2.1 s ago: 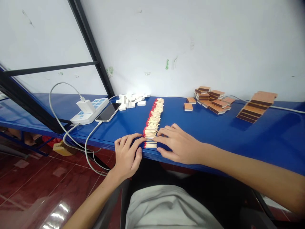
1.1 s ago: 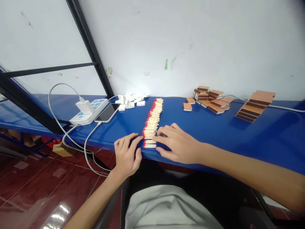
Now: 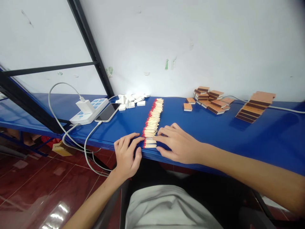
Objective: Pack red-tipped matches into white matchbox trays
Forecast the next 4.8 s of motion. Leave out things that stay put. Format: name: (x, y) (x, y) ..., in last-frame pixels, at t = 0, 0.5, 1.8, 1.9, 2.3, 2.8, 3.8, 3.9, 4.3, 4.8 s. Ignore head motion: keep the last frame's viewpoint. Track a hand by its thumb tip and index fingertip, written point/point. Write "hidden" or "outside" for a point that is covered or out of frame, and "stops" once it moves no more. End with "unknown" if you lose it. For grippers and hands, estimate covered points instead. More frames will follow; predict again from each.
first bunch of red-tipped matches: (150, 143) (150, 143) (152, 145) (155, 145) (160, 144) (160, 143) (161, 144) (161, 143) (165, 141) (178, 133)
left hand: (139, 146)/(144, 139) (140, 146)/(144, 139) (147, 148)/(150, 146) (151, 147)/(152, 147) (156, 145)/(152, 149) (154, 145)/(152, 145) (155, 146)/(154, 145) (154, 147)/(153, 147) (153, 144)/(154, 147) (173, 134)/(170, 132)
right hand: (158, 147)/(154, 142) (158, 147)/(156, 143) (158, 145)/(163, 146) (161, 144)/(165, 147) (169, 141)/(173, 145) (168, 146)/(168, 144) (167, 149)/(169, 147) (168, 148)/(169, 149) (173, 145)/(177, 144) (188, 137)/(193, 136)

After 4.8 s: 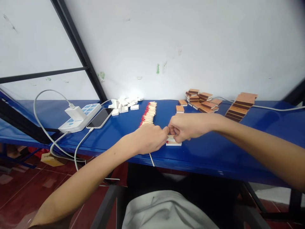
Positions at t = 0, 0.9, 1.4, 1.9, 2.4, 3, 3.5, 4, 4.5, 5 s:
first bunch of red-tipped matches: (171, 137) (173, 140) (174, 140) (174, 139) (174, 139) (174, 139) (174, 138) (174, 140) (174, 139) (175, 142)
left hand: (166, 138)/(163, 136) (137, 192)/(139, 197) (146, 205)/(147, 205) (147, 164)/(151, 166) (153, 157)/(157, 160) (177, 136)/(175, 137) (173, 141)/(172, 137) (175, 143)/(173, 139) (136, 129)/(136, 133) (135, 144)/(136, 144)
right hand: (180, 140)/(184, 139) (179, 138)/(184, 141) (175, 135)/(182, 137) (170, 135)/(171, 138) (176, 132)/(177, 136) (181, 132)/(180, 134) (177, 136)/(177, 139) (178, 137)/(181, 138) (176, 144)/(178, 138) (175, 150)/(176, 142)

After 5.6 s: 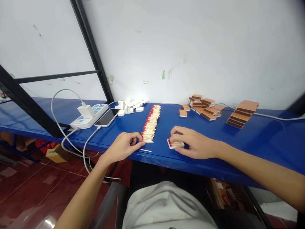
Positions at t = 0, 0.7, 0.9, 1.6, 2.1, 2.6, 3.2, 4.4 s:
left hand: (145, 143)/(141, 145) (146, 144)/(143, 143) (146, 143)/(145, 144) (145, 146)/(142, 148) (144, 147)/(145, 142) stops
right hand: (177, 149)/(173, 146) (176, 150)/(169, 141) stops

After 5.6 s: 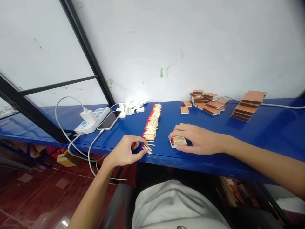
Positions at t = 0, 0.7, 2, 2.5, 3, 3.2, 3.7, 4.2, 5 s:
left hand: (146, 150)/(147, 147) (145, 150)/(145, 146) (147, 149)/(148, 145) (147, 148)/(147, 147) (146, 148)/(147, 146) (139, 148)/(146, 147) (140, 147)/(146, 148) (141, 147)/(146, 148) (146, 149)/(146, 148)

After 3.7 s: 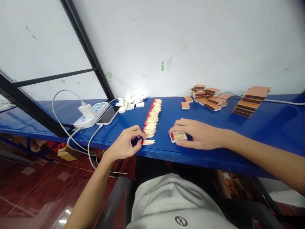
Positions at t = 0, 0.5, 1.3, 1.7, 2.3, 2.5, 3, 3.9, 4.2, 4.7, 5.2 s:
left hand: (140, 142)/(146, 142) (141, 141)/(146, 142) (146, 143)/(146, 142) (148, 144)/(148, 138) (148, 146)/(151, 139) (148, 146)/(151, 140) (147, 143)/(149, 137) (148, 146)/(151, 138) (147, 146)/(151, 138) (147, 144)/(149, 138) (147, 143)/(149, 139)

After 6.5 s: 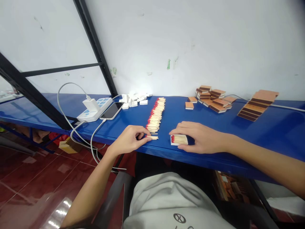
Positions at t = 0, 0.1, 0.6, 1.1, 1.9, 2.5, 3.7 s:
second bunch of red-tipped matches: (152, 137) (152, 137) (153, 138) (151, 138) (151, 138) (153, 138) (178, 140)
left hand: (151, 138)/(150, 140) (152, 138)/(151, 139) (151, 139)/(150, 140) (151, 139)/(150, 139) (149, 139)/(145, 141) (140, 143)/(147, 137) (167, 142)/(170, 140)
right hand: (179, 146)/(170, 136) (177, 146)/(167, 135) (157, 138)/(160, 135) (157, 138)/(159, 138) (158, 139)/(159, 139) (159, 141)/(162, 141) (185, 143)/(194, 144)

